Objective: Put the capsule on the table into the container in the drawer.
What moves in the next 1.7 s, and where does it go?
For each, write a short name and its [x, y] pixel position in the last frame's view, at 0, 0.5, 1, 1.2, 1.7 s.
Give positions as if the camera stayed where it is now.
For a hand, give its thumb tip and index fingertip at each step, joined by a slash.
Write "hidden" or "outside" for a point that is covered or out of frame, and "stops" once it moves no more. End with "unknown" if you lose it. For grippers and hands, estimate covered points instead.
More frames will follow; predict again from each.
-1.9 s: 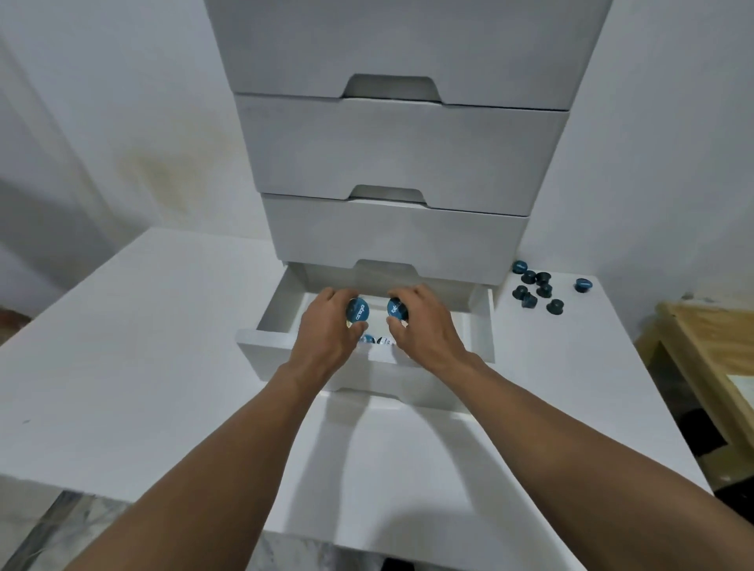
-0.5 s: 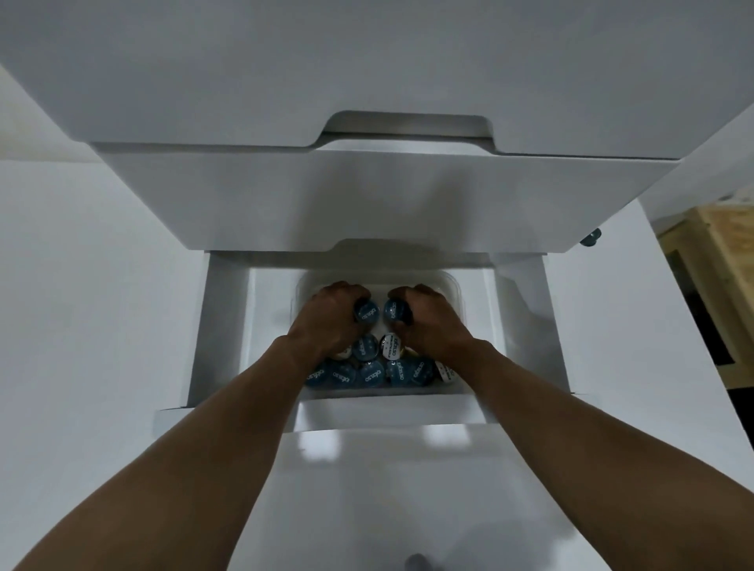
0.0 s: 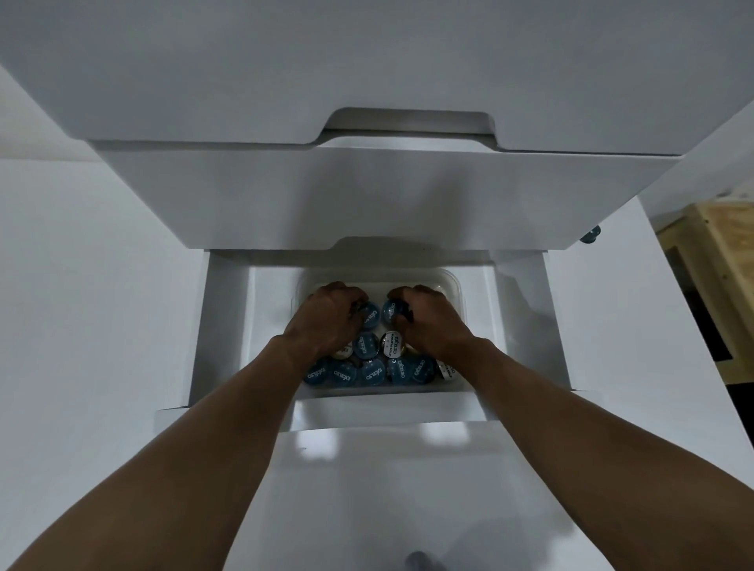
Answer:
left hand: [363, 311]/[365, 297] [362, 311]/[365, 297] [371, 316]/[360, 292] [374, 324]/[358, 302] [516, 404]/[492, 374]
right hand: [397, 314]/[391, 293] [393, 320]/[388, 299] [415, 312]/[414, 286] [441, 311]/[438, 280] [628, 418]/[630, 366]

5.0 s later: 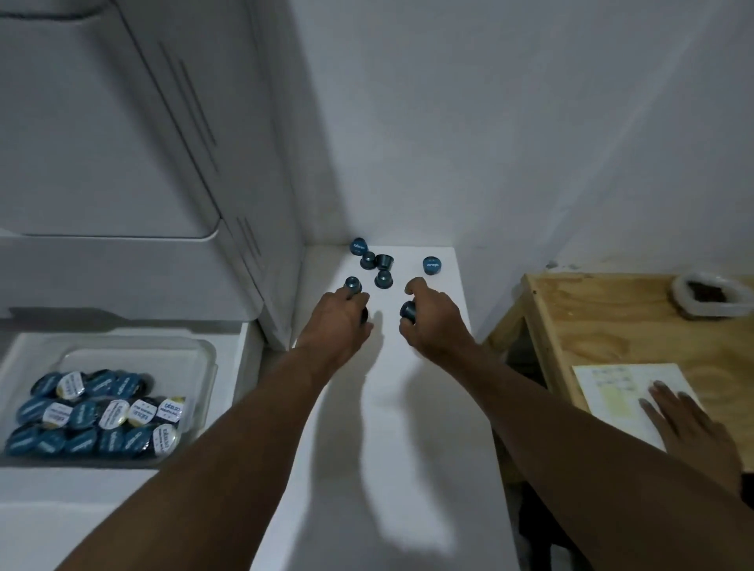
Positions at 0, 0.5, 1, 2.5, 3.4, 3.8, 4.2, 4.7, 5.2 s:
blue coffee capsule: [364, 314] [334, 428] [77, 511] [124, 373] [157, 371] [157, 382] stops
white-lidded coffee capsule: [408, 310] [408, 415] [202, 484] [159, 373] [175, 375] [174, 383] stops
left hand: [371, 316]/[363, 303] [359, 448]/[339, 387] [98, 539]/[80, 484] [120, 389]/[129, 352] [143, 368]/[162, 349] [143, 375]/[159, 362] [128, 379]/[145, 352] [19, 388]/[34, 357] [28, 552]/[38, 499]
right hand: [411, 319]/[408, 299] [407, 425]/[404, 401] [188, 506]/[201, 471] [149, 390]/[163, 361] [165, 384]/[175, 357] [168, 384]/[178, 371] [162, 378]/[173, 353] [121, 393]/[150, 374] [185, 538]/[238, 500]

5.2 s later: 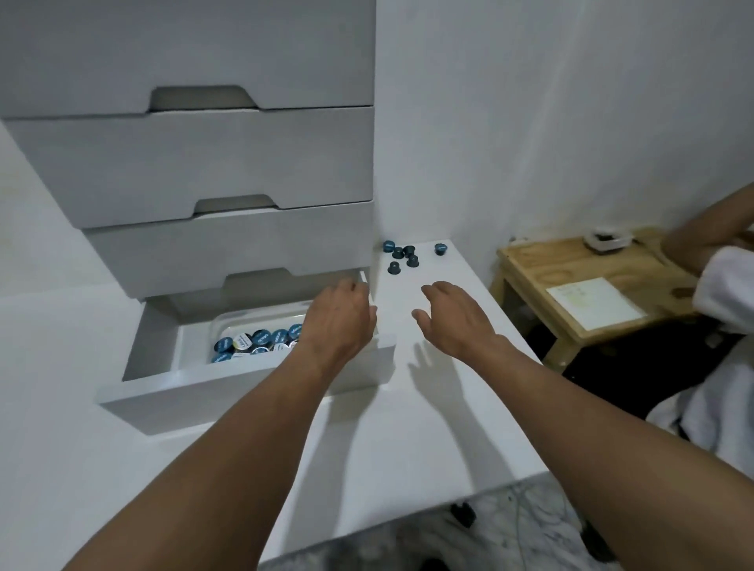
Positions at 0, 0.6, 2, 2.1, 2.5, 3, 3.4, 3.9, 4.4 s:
blue coffee capsule: [394, 267] [394, 267] [399, 264] [400, 264] [417, 250] [471, 263] [442, 285] [288, 342] [224, 326]
blue coffee capsule: [412, 261] [412, 261] [412, 260] [413, 260] [435, 250] [495, 253] [477, 266] [349, 318] [275, 305]
left hand: [373, 301]/[360, 292] [456, 287]/[443, 284] [396, 263]/[393, 263] [396, 263]/[395, 263] [412, 249]/[410, 249] [465, 264]/[462, 264] [437, 292]/[436, 286] [300, 343]/[283, 333] [240, 331]/[220, 321]
right hand: [418, 309]/[429, 300] [495, 273]/[492, 258] [415, 259]/[410, 257] [416, 258]/[412, 256] [440, 251]/[435, 251] [500, 256]/[497, 255] [485, 270]/[474, 272] [349, 326]/[350, 314] [279, 314]/[277, 304]

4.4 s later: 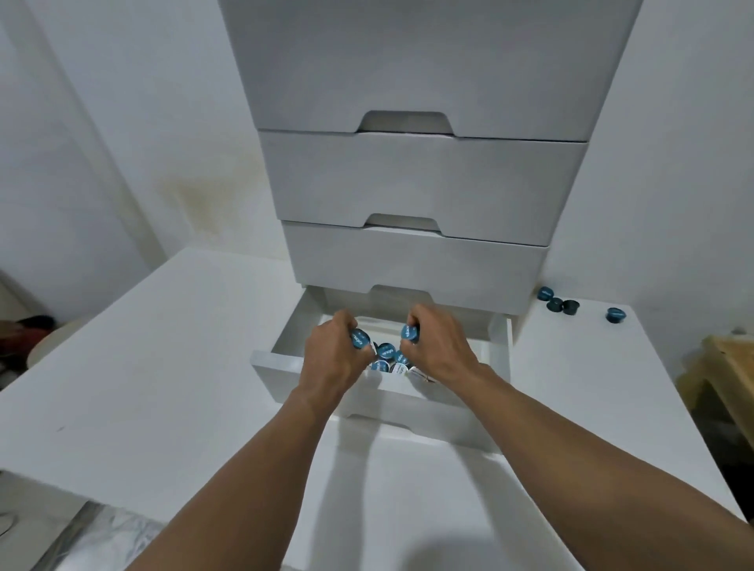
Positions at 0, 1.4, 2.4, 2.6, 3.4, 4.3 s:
blue coffee capsule: [410, 332] [378, 326] [374, 332] stops
left hand: [371, 347]/[358, 332] [357, 329]/[360, 321] [351, 327]/[357, 324] [349, 326]/[357, 322] [381, 318]/[373, 312] [541, 358]/[527, 336]
right hand: [411, 341]/[413, 332] [376, 335]/[382, 318] [380, 332]/[378, 333] [378, 332]/[376, 333] [409, 325]/[419, 314] [617, 367]/[629, 340]

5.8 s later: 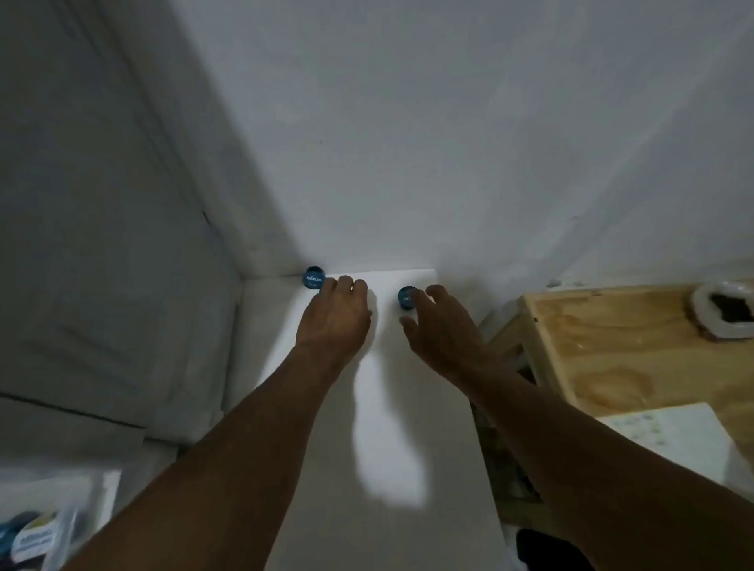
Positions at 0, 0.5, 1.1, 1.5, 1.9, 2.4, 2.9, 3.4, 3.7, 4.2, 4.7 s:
blue coffee capsule: hidden hidden [373, 343] [361, 456] outside hidden hidden outside outside outside outside
blue coffee capsule: [408, 298] [403, 299] [413, 341] [434, 407] outside hidden outside outside outside outside outside
left hand: [366, 307]/[355, 291] [366, 299]/[360, 298] [377, 356]/[369, 329] [372, 473]/[359, 407] outside unknown
right hand: [404, 318]/[410, 294] [405, 301]/[408, 296] [416, 348]/[405, 327] [441, 435]/[433, 388] outside unknown

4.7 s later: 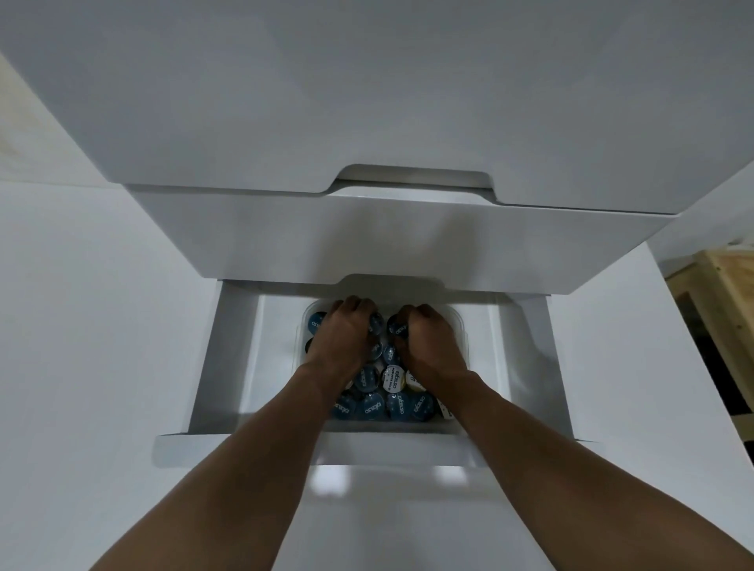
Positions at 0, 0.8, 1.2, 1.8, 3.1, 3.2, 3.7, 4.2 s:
left hand: [371, 334]/[372, 313] [365, 326]/[374, 316] [367, 327]/[372, 310] [424, 348]/[406, 327] outside outside [642, 263]/[624, 243] [556, 219]/[570, 201]
right hand: [398, 335]/[397, 325] [407, 333]/[396, 320] [407, 326]/[400, 320] [473, 347]/[477, 320] outside outside [699, 255]/[690, 235] [587, 232]/[589, 225]

